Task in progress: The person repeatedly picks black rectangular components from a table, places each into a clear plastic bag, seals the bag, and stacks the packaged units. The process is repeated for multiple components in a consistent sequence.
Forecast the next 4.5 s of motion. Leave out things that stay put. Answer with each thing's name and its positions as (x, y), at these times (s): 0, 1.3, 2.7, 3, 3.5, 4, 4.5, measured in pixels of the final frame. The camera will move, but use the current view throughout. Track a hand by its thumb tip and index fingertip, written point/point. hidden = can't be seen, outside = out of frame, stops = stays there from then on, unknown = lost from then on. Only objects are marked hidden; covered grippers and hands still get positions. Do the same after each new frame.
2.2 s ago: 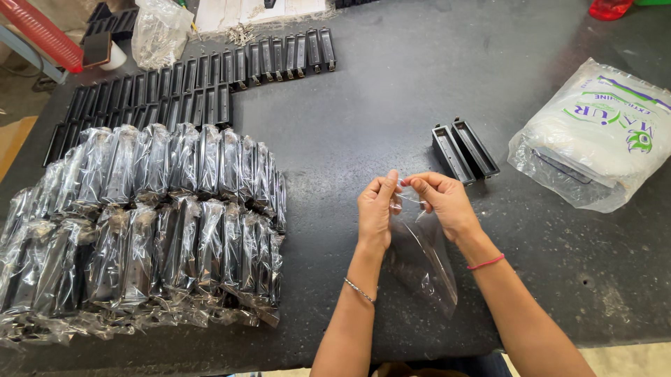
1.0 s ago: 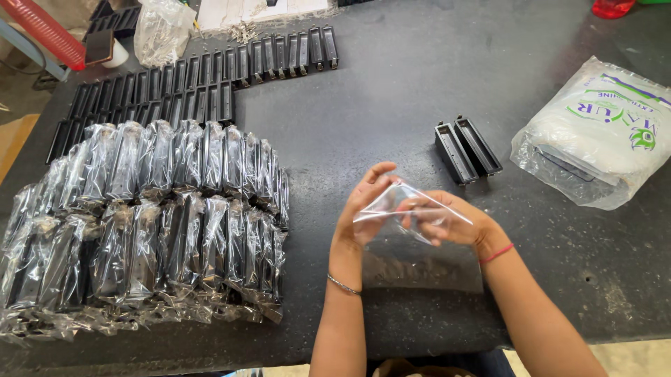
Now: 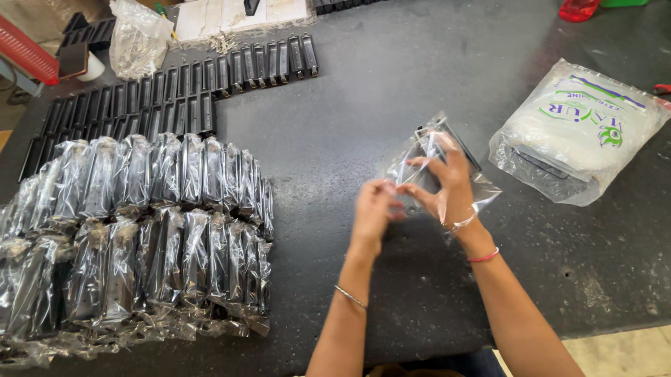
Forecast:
clear plastic bag: (438, 176) (343, 192) (353, 197) (355, 185) (352, 176) (357, 172) (367, 181)
black rectangular component: (429, 145) (429, 145) (395, 196) (379, 187) (378, 178) (378, 180) (371, 178)
left hand: (391, 187)/(394, 185) (390, 213)/(381, 177) (378, 184)/(378, 173) (391, 188)/(389, 173) (388, 183)/(384, 168) (377, 199)/(368, 180) (408, 212)/(406, 194)
right hand: (398, 189)/(413, 160) (388, 218)/(380, 177) (407, 192)/(403, 191) (397, 200)/(390, 192) (403, 194)/(397, 185) stops

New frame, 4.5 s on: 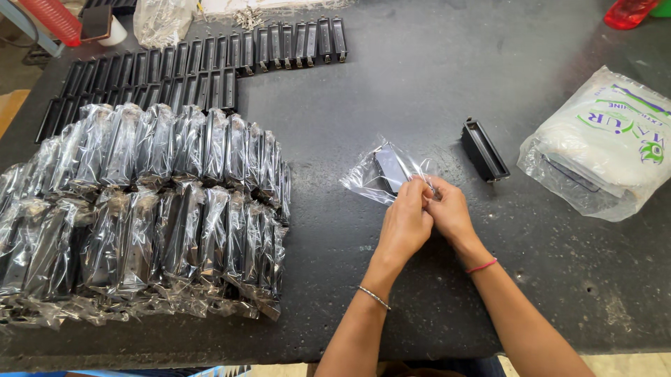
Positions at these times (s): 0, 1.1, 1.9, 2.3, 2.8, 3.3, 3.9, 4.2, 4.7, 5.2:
clear plastic bag: (386, 175) (393, 185) (411, 229) (406, 230) (401, 220) (401, 201) (401, 208) (399, 212) (405, 214) (406, 220)
black rectangular component: (394, 172) (392, 197) (408, 221) (403, 228) (397, 220) (404, 204) (403, 210) (401, 215) (405, 216) (405, 223)
left hand: (425, 210)/(426, 192) (383, 185)/(392, 179) (414, 204)/(403, 204) (405, 190)/(356, 180) (386, 180)/(383, 185) (373, 161)/(373, 163) (400, 182)/(391, 178) (400, 181)/(388, 182) (402, 196)/(403, 181) (414, 193)/(391, 166)
right hand: (418, 193)/(416, 177) (404, 210)/(400, 196) (445, 173)/(438, 167) (449, 173)/(442, 168) (434, 180)/(427, 177) (425, 188)/(418, 177) (422, 194)/(414, 180) (413, 203)/(403, 191) (417, 198)/(408, 189) (422, 206)/(409, 194)

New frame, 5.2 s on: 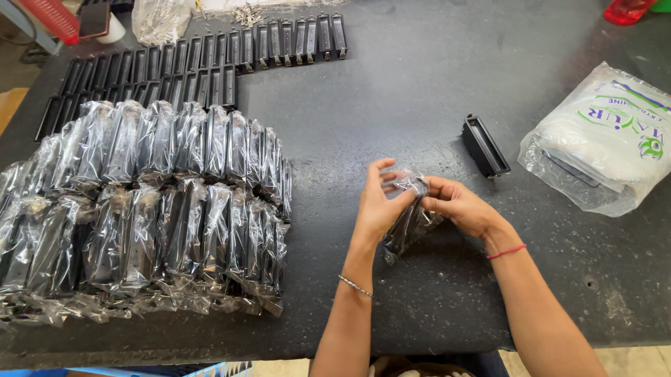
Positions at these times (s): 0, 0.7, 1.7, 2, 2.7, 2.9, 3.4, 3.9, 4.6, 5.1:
clear plastic bag: (407, 217) (412, 185) (425, 189) (424, 188) (422, 191) (422, 191) (422, 193) (421, 192) (420, 190) (380, 187)
black rectangular component: (406, 220) (409, 194) (418, 194) (417, 193) (417, 194) (416, 193) (420, 195) (419, 194) (418, 192) (378, 186)
left hand: (415, 190)/(392, 162) (411, 189)/(398, 167) (418, 193)/(412, 170) (417, 194)/(423, 173) (422, 192)/(422, 176) (420, 190)/(419, 177) (423, 192)/(422, 175) (420, 191)/(420, 175) (418, 194)/(417, 175) (376, 179)/(366, 167)
right hand: (423, 202)/(410, 191) (426, 176)/(431, 169) (433, 180)/(422, 168) (429, 174)/(421, 170) (432, 176)/(429, 179) (443, 177)/(430, 177) (433, 182)/(428, 176) (427, 177)/(424, 175) (420, 190)/(420, 180) (389, 187)/(383, 172)

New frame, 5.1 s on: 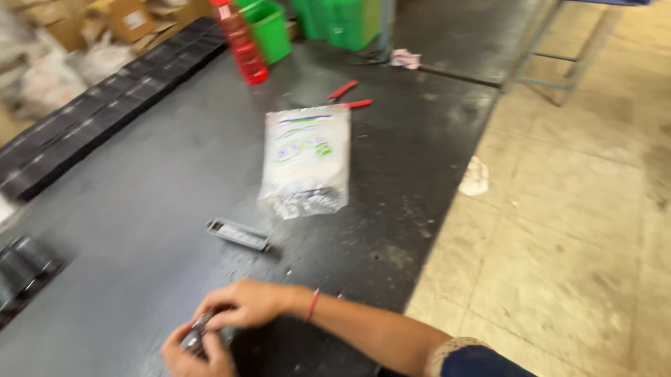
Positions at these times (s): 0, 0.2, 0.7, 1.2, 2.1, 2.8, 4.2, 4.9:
clear plastic bag: (204, 337) (194, 337) (190, 342) (213, 336) (233, 305) (134, 364) hidden hidden
black rectangular component: (202, 338) (194, 339) (190, 344) (211, 338) (234, 307) (137, 367) hidden hidden
left hand: (206, 323)/(187, 324) (185, 326)/(170, 327) (186, 325)/(178, 322) (215, 321)/(189, 324) (233, 304)/(204, 301) (160, 373)/(108, 372) outside (206, 309)/(184, 307)
right hand: (213, 327)/(198, 319) (198, 331)/(184, 319) (193, 323)/(191, 327) (216, 322)/(206, 320) (240, 294)/(228, 288) (227, 282)/(215, 270) (237, 254)/(233, 256) (285, 189)/(281, 188)

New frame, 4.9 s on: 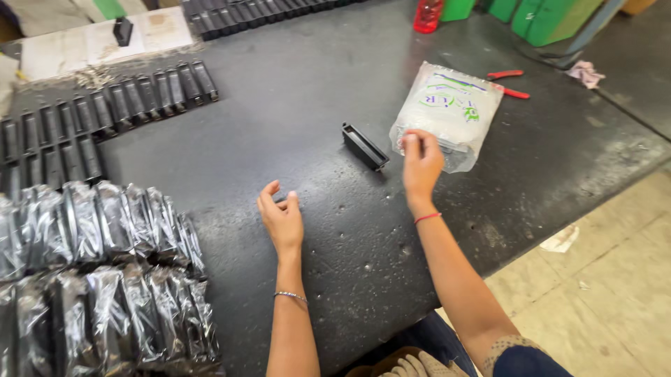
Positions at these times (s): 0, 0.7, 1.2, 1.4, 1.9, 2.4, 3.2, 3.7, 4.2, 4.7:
clear plastic bag: hidden hidden (407, 236) (349, 194) (316, 183) (335, 257) (333, 255) (332, 258) (335, 254) (335, 242)
left hand: (292, 194)/(276, 183) (294, 188)/(281, 179) (382, 213)/(352, 166) (314, 182)/(310, 178) (287, 189)/(267, 186) (301, 196)/(299, 194) (297, 196)/(294, 197) (298, 191)/(302, 211) (292, 192)/(294, 202) (268, 193)/(270, 215)
right hand: (412, 132)/(408, 130) (445, 108)/(443, 109) (369, 196)/(366, 192) (336, 183)/(330, 159) (339, 164)/(337, 164) (318, 197)/(317, 193) (314, 197)/(314, 198) (314, 191)/(315, 198) (318, 196)/(308, 203) (343, 176)/(345, 193)

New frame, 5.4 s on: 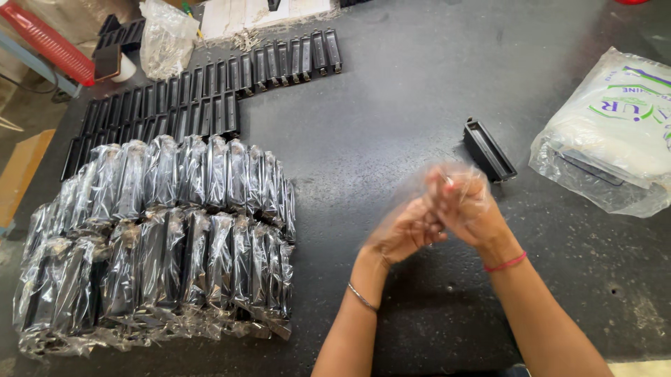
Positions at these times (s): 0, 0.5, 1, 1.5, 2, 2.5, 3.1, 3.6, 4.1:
black rectangular component: (490, 151) (490, 151) (490, 151) (490, 151) (490, 151) (490, 151) (469, 155) (423, 194) (391, 182)
clear plastic bag: (432, 204) (449, 174) (456, 181) (407, 212) (365, 195) (356, 194) (358, 189) (360, 195) (358, 186)
left hand: (430, 202)/(442, 205) (467, 230)/(467, 240) (471, 242)/(469, 257) (365, 187)/(364, 187) (324, 186)/(314, 179) (400, 210)/(391, 174) (391, 189)/(387, 176) (401, 188)/(395, 171) (415, 184)/(407, 167)
right hand: (457, 199)/(444, 187) (428, 170)/(445, 137) (422, 175)/(449, 144) (389, 239)/(388, 180) (394, 239)/(395, 178) (404, 222)/(396, 186) (484, 155)/(478, 150) (433, 189)/(424, 190) (431, 196)/(420, 187)

